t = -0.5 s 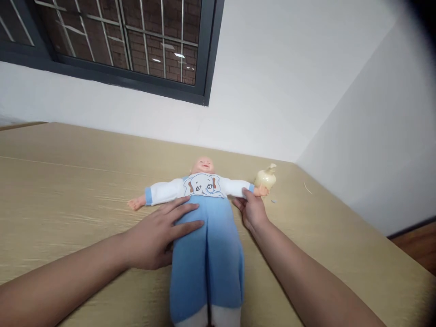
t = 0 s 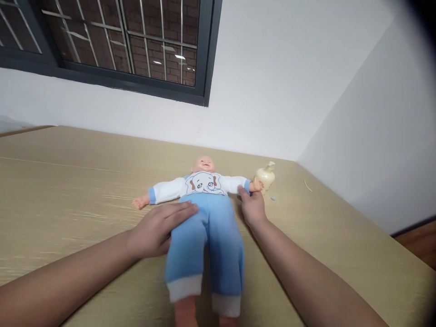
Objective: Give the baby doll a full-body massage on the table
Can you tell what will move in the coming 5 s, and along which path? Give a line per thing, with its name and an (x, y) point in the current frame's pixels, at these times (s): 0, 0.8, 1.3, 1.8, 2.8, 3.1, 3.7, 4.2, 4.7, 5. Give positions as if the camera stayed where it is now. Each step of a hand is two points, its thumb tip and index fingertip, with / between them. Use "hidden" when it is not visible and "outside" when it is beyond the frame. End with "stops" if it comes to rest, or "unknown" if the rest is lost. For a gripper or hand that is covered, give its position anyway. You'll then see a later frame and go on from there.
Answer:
left hand: (182, 230)/(197, 211) (189, 216)/(198, 200) (187, 233)/(198, 207) (185, 229)/(188, 194) (186, 234)/(199, 209) (183, 231)/(194, 203) (190, 224)/(199, 203) (183, 231)/(196, 205) (186, 223)/(194, 198) (186, 220)/(197, 205)

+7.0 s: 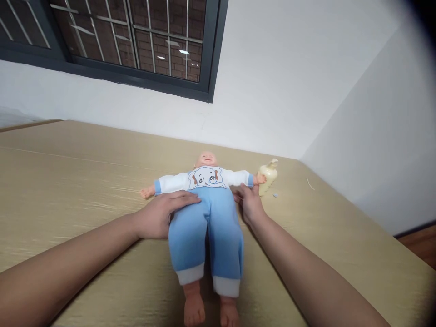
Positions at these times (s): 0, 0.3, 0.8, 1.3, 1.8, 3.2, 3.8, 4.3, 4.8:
baby doll in blue and white outfit: (208, 196) (207, 196) (208, 196) (208, 196) (207, 196) (204, 191) (200, 189) (200, 189) (200, 193)
left hand: (187, 224)/(202, 202) (186, 218)/(200, 198) (189, 208)/(200, 195) (185, 221)/(200, 196) (187, 217)/(199, 197) (180, 215)/(195, 199) (170, 196)/(177, 178) (179, 186)/(171, 174) (177, 175)/(166, 165)
right hand: (242, 183)/(247, 178) (239, 185)/(246, 174) (217, 205)/(221, 180) (238, 184)/(247, 171) (238, 185)/(245, 172) unknown

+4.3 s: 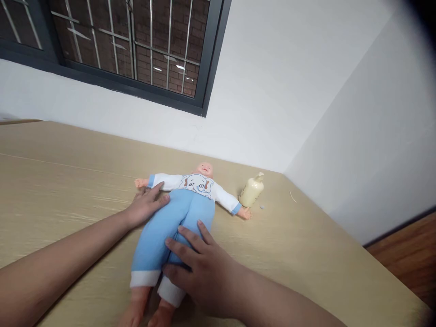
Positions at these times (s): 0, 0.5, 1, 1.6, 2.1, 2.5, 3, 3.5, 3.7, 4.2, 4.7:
baby doll in blue and white outfit: (191, 200) (190, 204) (190, 213) stops
left hand: (169, 196)/(161, 184) (168, 186)/(157, 175) (180, 209)/(166, 176) (182, 213)/(190, 195) (178, 210)/(155, 181) (179, 212)/(167, 182) (181, 214)/(184, 195) (179, 209)/(167, 187) (179, 210)/(167, 188) (181, 213)/(187, 195) (180, 211)/(177, 189)
right hand: (181, 285)/(169, 272) outside/(158, 315) outside (188, 242)/(187, 229) outside (171, 294)/(167, 292) (183, 245)/(186, 231) outside/(160, 321) outside/(155, 317) (179, 256)/(181, 240) (172, 297)/(167, 279)

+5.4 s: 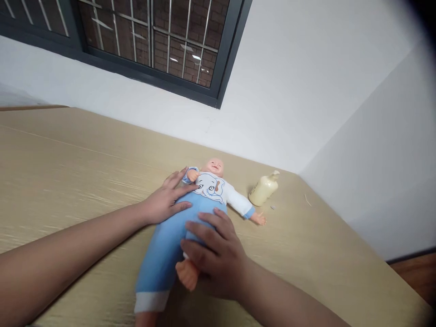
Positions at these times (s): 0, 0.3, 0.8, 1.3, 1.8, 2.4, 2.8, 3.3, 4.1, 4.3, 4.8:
left hand: (191, 203)/(198, 186) (191, 204)/(199, 188) (189, 200)/(180, 172) (190, 202)/(188, 178) (191, 204)/(196, 188) (188, 202)/(174, 172) (189, 203)/(191, 183) (189, 203)/(180, 175) (190, 203)/(196, 180) (190, 203)/(200, 185) (187, 200)/(174, 171)
right hand: (185, 264)/(184, 249) (193, 237)/(190, 226) (170, 319)/(169, 297) (181, 279)/(184, 264) (193, 241)/(194, 232) (163, 325)/(169, 304) (187, 268)/(190, 251) (181, 275)/(186, 253) (196, 252)/(197, 233) (189, 250)/(192, 230) (167, 310)/(165, 297)

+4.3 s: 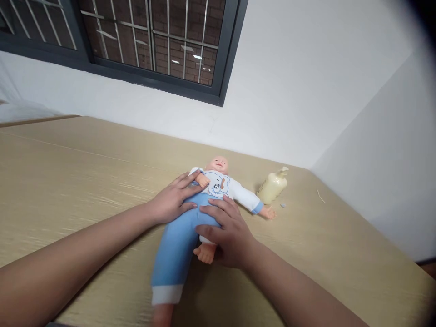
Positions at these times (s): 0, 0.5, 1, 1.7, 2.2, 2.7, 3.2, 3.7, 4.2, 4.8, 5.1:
left hand: (196, 203)/(205, 185) (193, 200)/(179, 172) (191, 197)/(181, 178) (189, 198)/(176, 197) (187, 193)/(176, 196) (166, 182)/(164, 173) (166, 177)/(168, 178) (171, 187)/(173, 182) (175, 191)/(171, 186) (179, 193)/(170, 187) (172, 190)/(172, 186)
right hand: (196, 251)/(199, 231) (177, 311)/(175, 298) (180, 323)/(175, 302) (199, 266)/(193, 253) (209, 237)/(204, 230) (210, 235)/(204, 230) (210, 230)/(205, 231) stops

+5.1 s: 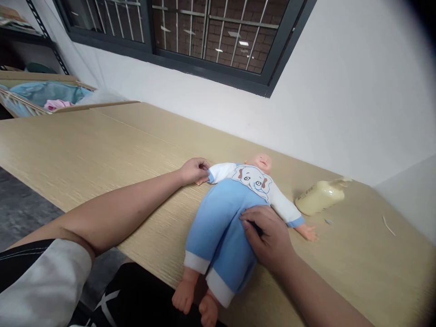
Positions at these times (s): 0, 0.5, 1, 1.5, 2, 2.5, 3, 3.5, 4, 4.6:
left hand: (210, 176)/(210, 172) (210, 170)/(208, 171) (204, 163)/(202, 164) (203, 161)/(200, 163) (202, 160)/(199, 162) (205, 162)/(202, 166) (205, 165)/(204, 170) (206, 167)/(204, 169) (212, 169)/(211, 174) (215, 174)/(212, 178)

